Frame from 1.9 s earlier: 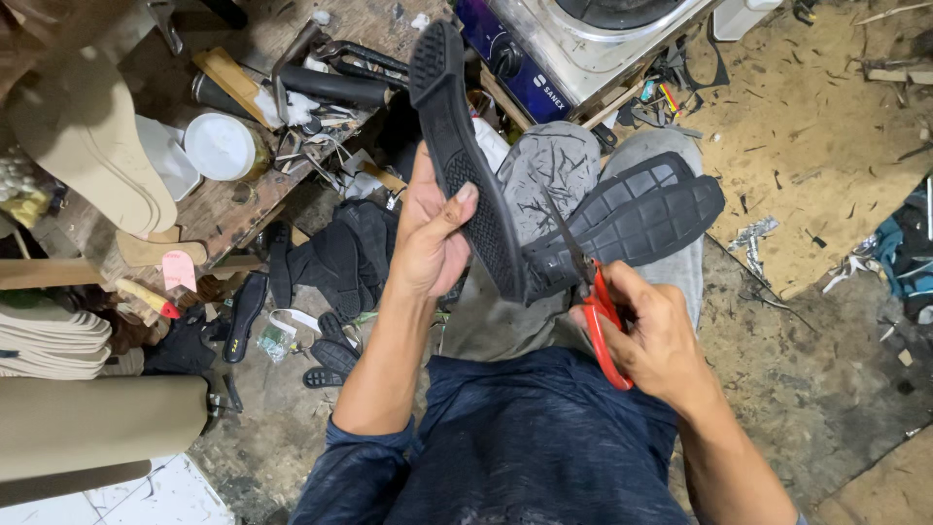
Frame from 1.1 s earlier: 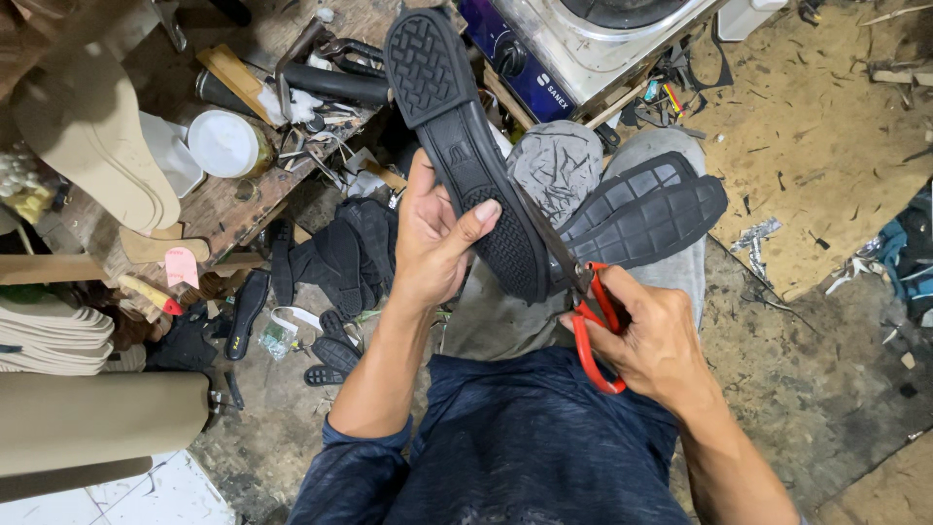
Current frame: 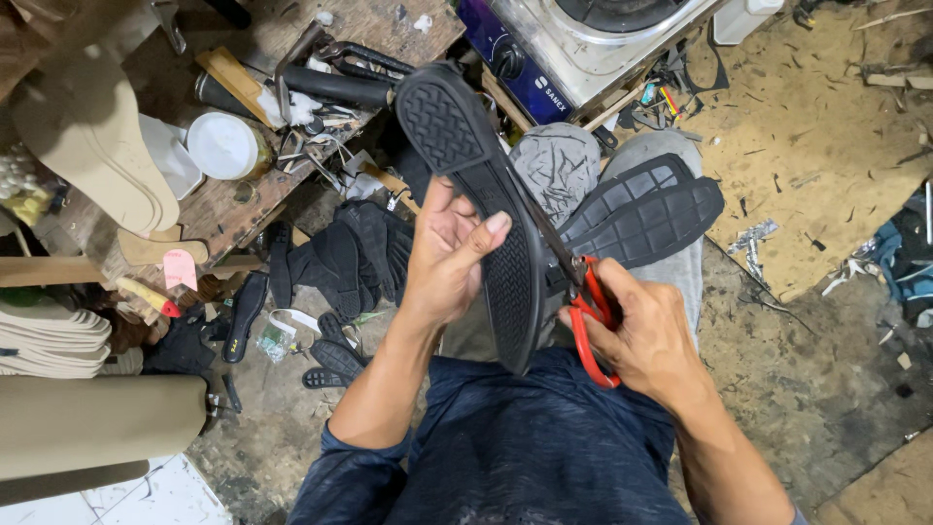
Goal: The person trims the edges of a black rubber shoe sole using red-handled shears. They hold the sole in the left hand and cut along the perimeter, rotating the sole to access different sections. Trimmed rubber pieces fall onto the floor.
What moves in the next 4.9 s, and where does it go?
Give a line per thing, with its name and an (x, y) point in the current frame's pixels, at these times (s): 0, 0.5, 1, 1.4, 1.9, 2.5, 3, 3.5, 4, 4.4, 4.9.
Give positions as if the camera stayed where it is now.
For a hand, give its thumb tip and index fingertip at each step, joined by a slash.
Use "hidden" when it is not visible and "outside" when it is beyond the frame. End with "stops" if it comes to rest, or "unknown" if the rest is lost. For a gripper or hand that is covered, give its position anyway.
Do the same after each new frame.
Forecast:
red-handled shears: (576, 280) (581, 266) (578, 287) (569, 284) (563, 284) (576, 256) (568, 249) (579, 268) (582, 275) (620, 257) (590, 259)
black rubber shoe sole: (490, 207) (520, 236) (488, 210) (495, 230) (470, 219) (511, 256) (512, 255) (460, 234) (464, 243) (387, 126) (458, 160)
left hand: (503, 223)/(484, 160) (531, 246)/(521, 194) (471, 201)/(448, 139) (476, 205)/(448, 146) (459, 209)/(442, 158) (506, 226)/(503, 182) (501, 233)/(502, 195) (464, 228)/(471, 190) (467, 242)/(483, 201) (360, 111)/(324, 94) (491, 195)/(464, 146)
right hand: (562, 310)/(598, 299) (578, 299)/(606, 272) (571, 314)/(599, 303) (559, 320)/(583, 288) (555, 327)/(587, 301) (558, 292)/(600, 267) (541, 299)/(591, 249) (562, 325)/(612, 280) (577, 330)/(617, 288) (602, 291)/(636, 280) (555, 310)/(604, 251)

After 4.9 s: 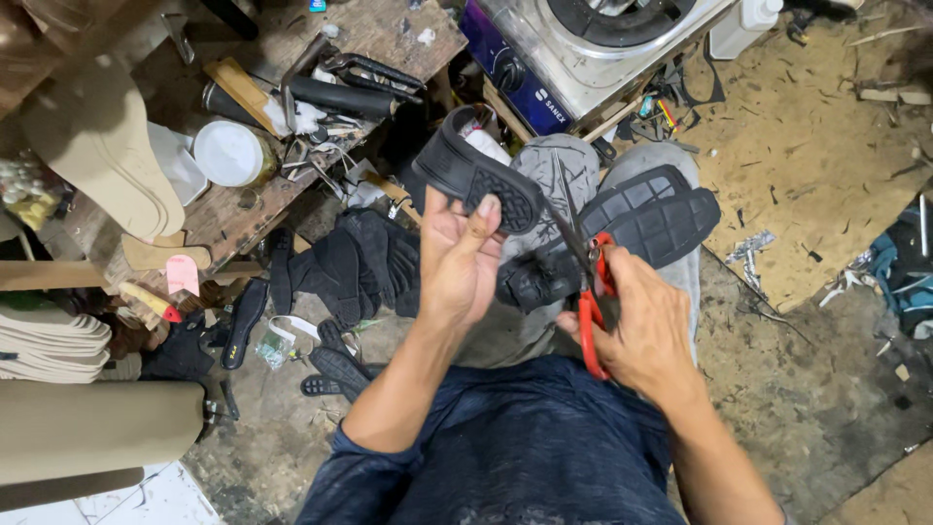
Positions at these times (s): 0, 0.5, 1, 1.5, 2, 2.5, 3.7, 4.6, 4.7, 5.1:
red-handled shears: (589, 268) (571, 256) (571, 274) (576, 275) (574, 280) (596, 272) (619, 271) (640, 270) (640, 268) (622, 275)
black rubber shoe sole: (459, 169) (457, 174) (441, 147) (436, 141) (430, 137) (438, 140) (429, 202) hidden hidden hidden
black rubber shoe sole: (620, 241) (620, 241) (620, 241) (620, 241) (620, 241) (620, 241) (620, 241) (632, 235) (631, 230) (654, 192)
left hand: (491, 205)/(465, 156) (496, 222)/(461, 165) (490, 214)/(451, 138) (484, 209)/(446, 134) (479, 213)/(440, 135) (472, 210)/(450, 133) (440, 203)/(438, 191) (591, 273)/(600, 212) (594, 274)/(590, 213) (539, 226)/(564, 234)
right hand: (554, 319)/(603, 260) (537, 315)/(591, 259) (543, 328)/(593, 281) (550, 325)/(601, 292) (556, 333)/(595, 297) (572, 312)/(613, 297) (612, 303)/(628, 298) (613, 301)/(625, 293) (613, 301)/(623, 292) (580, 317)/(586, 301)

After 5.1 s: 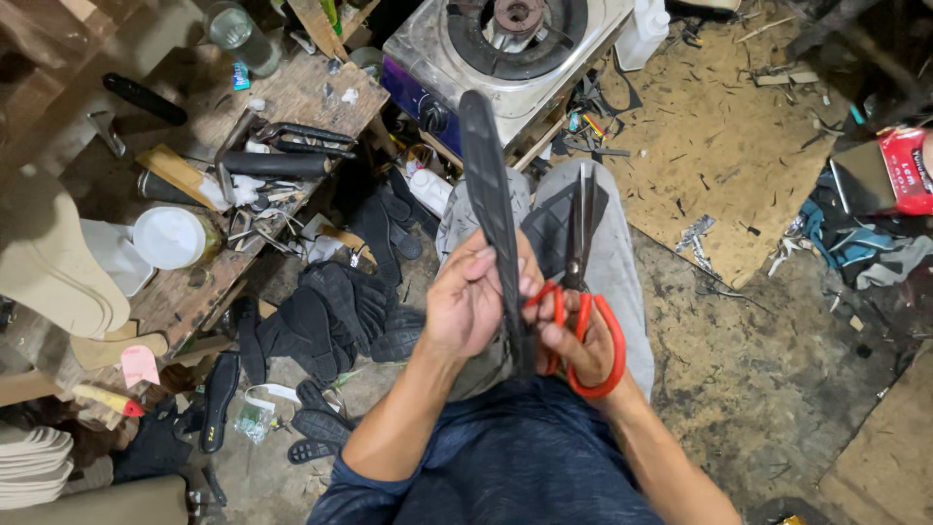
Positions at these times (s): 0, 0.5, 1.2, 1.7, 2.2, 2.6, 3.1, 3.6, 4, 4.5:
red-handled shears: (577, 281) (629, 271) (567, 310) (558, 307) (568, 302) (570, 300) (563, 282) (570, 292) (564, 304) (542, 289)
black rubber shoe sole: (496, 226) (523, 204) (417, 179) (416, 190) (457, 217) (478, 239) (499, 271) (476, 262) (462, 258) (469, 267)
left hand: (483, 252)/(509, 254) (509, 253)/(502, 205) (446, 223)/(389, 152) (450, 234)/(392, 165) (481, 256)/(428, 181) (497, 271)/(458, 202) (501, 271)/(460, 201) (480, 269)/(443, 196) (442, 237)/(411, 196) (459, 250)/(433, 206)
right hand: (546, 329)/(550, 313) (560, 313)/(585, 296) (567, 346)/(584, 324) (562, 347)/(586, 333) (568, 332)/(577, 326) (562, 321)/(566, 322) (551, 309)/(557, 288) (559, 326)/(562, 323) (547, 342)/(570, 311) (521, 343)/(557, 294)

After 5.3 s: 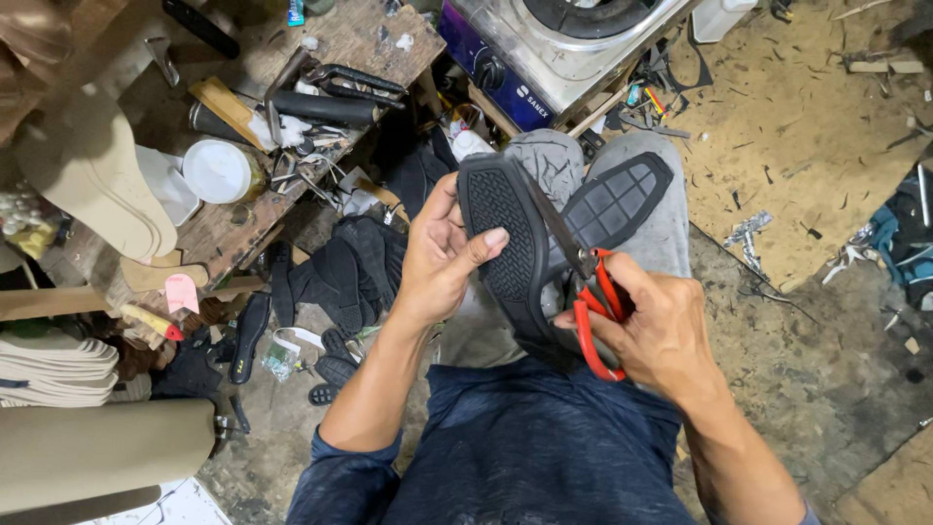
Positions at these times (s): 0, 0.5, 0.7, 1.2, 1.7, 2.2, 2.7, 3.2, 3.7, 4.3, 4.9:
red-handled shears: (585, 268) (598, 277) (603, 265) (596, 273) (603, 279) (640, 241) (578, 264) (575, 266) (582, 282) (605, 278) (584, 279)
black rubber shoe sole: (510, 255) (484, 248) (481, 250) (471, 265) (464, 269) (377, 73) (449, 174) (451, 176) (454, 174) (468, 184) (468, 175)
left hand: (502, 233)/(488, 176) (479, 231)/(481, 185) (478, 239)/(486, 202) (476, 255)/(491, 213) (477, 259)/(495, 218) (365, 151)/(311, 114) (496, 209)/(463, 165) (498, 215)/(463, 169) (499, 222)/(469, 168) (489, 218)/(484, 178) (509, 239)/(475, 161)
right hand: (557, 317)/(594, 275) (584, 317)/(619, 288) (582, 324)/(622, 272) (591, 331)/(630, 278) (604, 336)/(637, 285) (619, 279)/(641, 274) (550, 317)/(592, 254) (546, 321)/(591, 268) (561, 327)/(595, 288) (581, 318)/(617, 289) (561, 325)/(596, 286)

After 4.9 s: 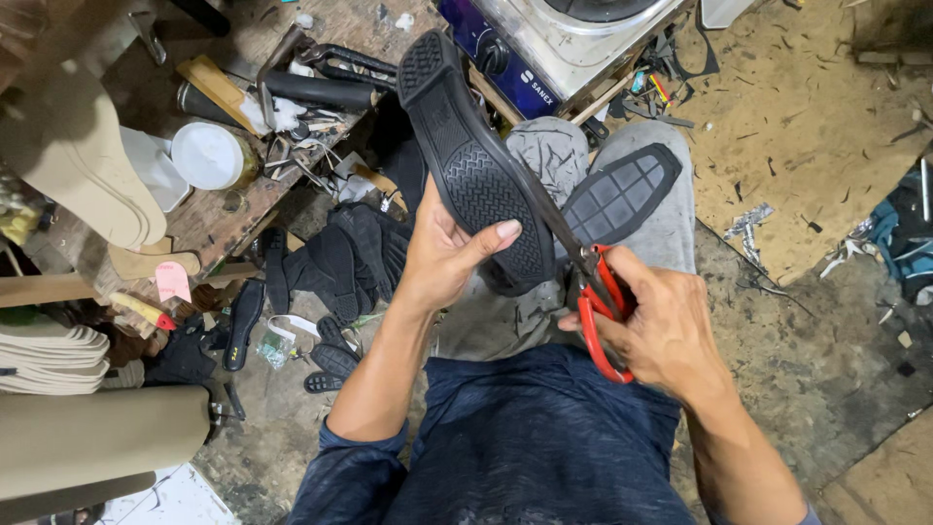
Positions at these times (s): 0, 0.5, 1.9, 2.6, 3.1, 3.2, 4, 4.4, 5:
red-handled shears: (586, 271) (585, 283) (579, 271) (585, 286) (584, 257) (584, 256) (658, 243) (650, 232) (639, 217)
black rubber shoe sole: (469, 163) (463, 156) (493, 195) (495, 228) (523, 239) (525, 241) (526, 241) (526, 263) (548, 282)
left hand: (511, 230)/(477, 149) (496, 206)/(457, 128) (505, 210)/(481, 154) (498, 207)/(457, 158) (523, 223)/(487, 176) (525, 227)/(490, 176) (483, 184)/(488, 145) (504, 202)/(516, 156) (528, 209)/(539, 174)
right hand: (561, 318)/(598, 279) (570, 324)/(603, 299) (560, 318)/(592, 286) (581, 325)/(601, 304) (573, 290)/(594, 256) (574, 291)/(597, 261) (596, 288)/(617, 273) (580, 267)/(610, 245) (577, 252)/(610, 221)

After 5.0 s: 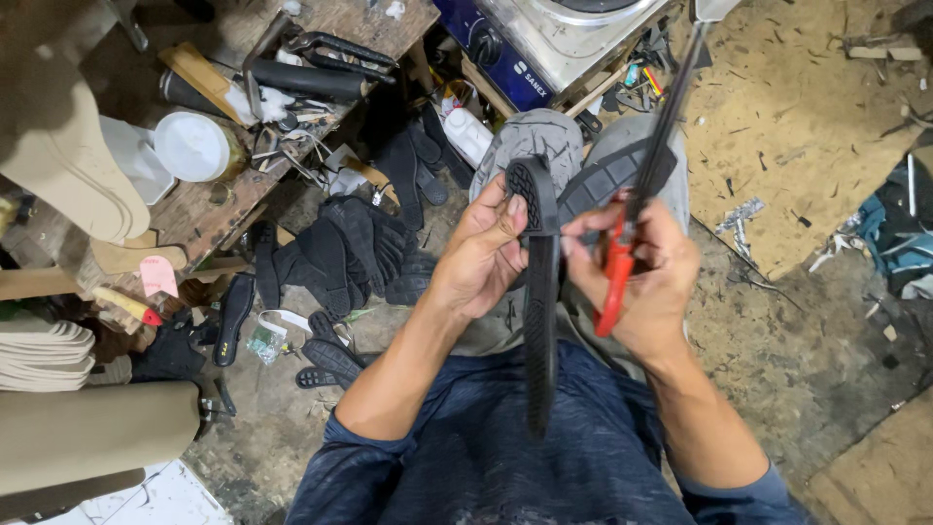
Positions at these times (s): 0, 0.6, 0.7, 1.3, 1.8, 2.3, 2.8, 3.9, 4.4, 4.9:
red-handled shears: (633, 211) (583, 266) (584, 263) (588, 249) (571, 241) (580, 257) (581, 263) (565, 236) (558, 231) (564, 242)
black rubber shoe sole: (541, 277) (523, 246) (528, 250) (517, 225) (504, 229) (471, 214) (465, 214) (447, 165) (448, 170) (435, 150)
left hand: (521, 204)/(532, 168) (478, 183)/(469, 153) (485, 185)/(476, 160) (492, 202)/(488, 168) (491, 209)/(486, 173) (470, 205)/(476, 163) (466, 211)/(481, 167) (484, 188)/(481, 192) (488, 202)/(493, 185) (472, 193)/(479, 166)
right hand: (570, 246)/(604, 215) (589, 306)/(603, 265) (587, 298)/(604, 262) (562, 310)/(607, 249) (539, 304)/(594, 242) (558, 322)/(606, 266) (561, 330)/(614, 282) (529, 295)/(584, 229) (521, 283)/(585, 234) (526, 297)/(588, 262)

